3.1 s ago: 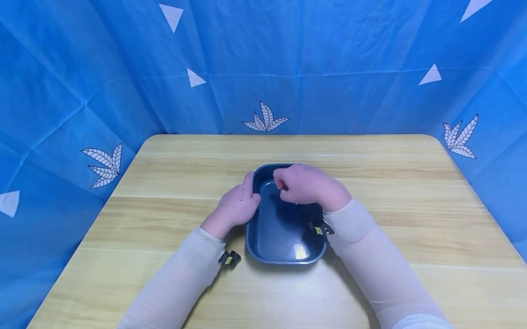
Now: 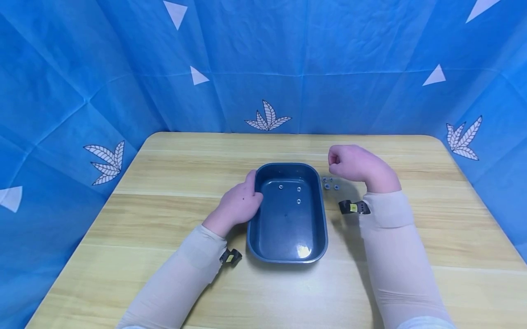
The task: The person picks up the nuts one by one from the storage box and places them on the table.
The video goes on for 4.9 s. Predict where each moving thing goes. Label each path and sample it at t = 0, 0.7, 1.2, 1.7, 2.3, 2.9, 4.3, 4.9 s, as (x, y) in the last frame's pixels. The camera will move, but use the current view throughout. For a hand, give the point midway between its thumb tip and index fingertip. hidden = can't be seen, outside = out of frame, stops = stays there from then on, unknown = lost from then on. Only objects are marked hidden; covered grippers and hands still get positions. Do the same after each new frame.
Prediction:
right hand: (332, 167) (337, 174) (339, 179) (339, 178) (337, 171) (330, 168) (303, 174) (291, 181)

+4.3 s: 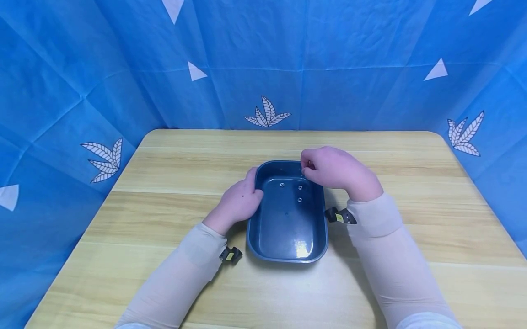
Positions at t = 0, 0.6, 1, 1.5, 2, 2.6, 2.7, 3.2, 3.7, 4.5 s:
right hand: (303, 171) (290, 178) (282, 185) (278, 190) (277, 194) (282, 198) (282, 199) (284, 202) (287, 191) (294, 197)

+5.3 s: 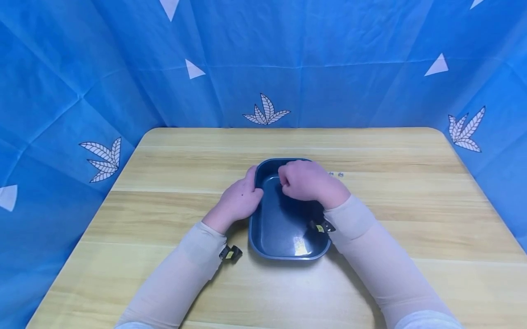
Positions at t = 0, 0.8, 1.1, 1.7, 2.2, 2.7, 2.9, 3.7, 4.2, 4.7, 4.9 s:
right hand: (283, 186) (300, 153) (307, 149) (329, 149) (338, 156) (344, 160) (344, 162) (348, 175) (346, 176) (347, 173) (344, 169)

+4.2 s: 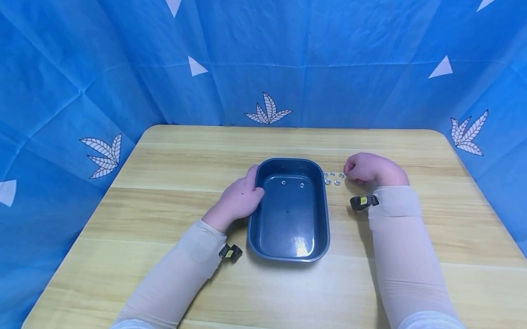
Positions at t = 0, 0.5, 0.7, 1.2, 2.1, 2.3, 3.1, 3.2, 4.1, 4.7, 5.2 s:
right hand: (348, 178) (348, 174) (345, 170) (349, 160) (338, 157) (333, 156) (312, 157) (307, 158) (270, 172) (277, 186) (281, 188)

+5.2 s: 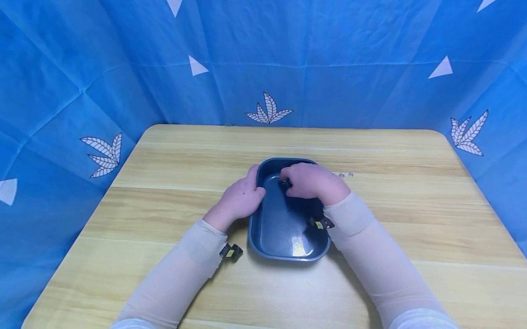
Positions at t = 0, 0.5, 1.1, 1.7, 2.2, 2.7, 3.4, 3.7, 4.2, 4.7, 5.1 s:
right hand: (281, 187) (282, 189) (287, 188) (293, 191) (295, 193) (289, 191) (296, 185) (298, 183) (314, 176) (327, 171) (334, 169)

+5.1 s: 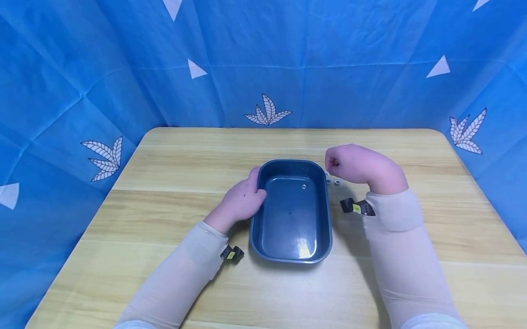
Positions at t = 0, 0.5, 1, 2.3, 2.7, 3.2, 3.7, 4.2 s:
right hand: (333, 169) (336, 170) (334, 175) (348, 180) (349, 180) (344, 177) (334, 165) (315, 156)

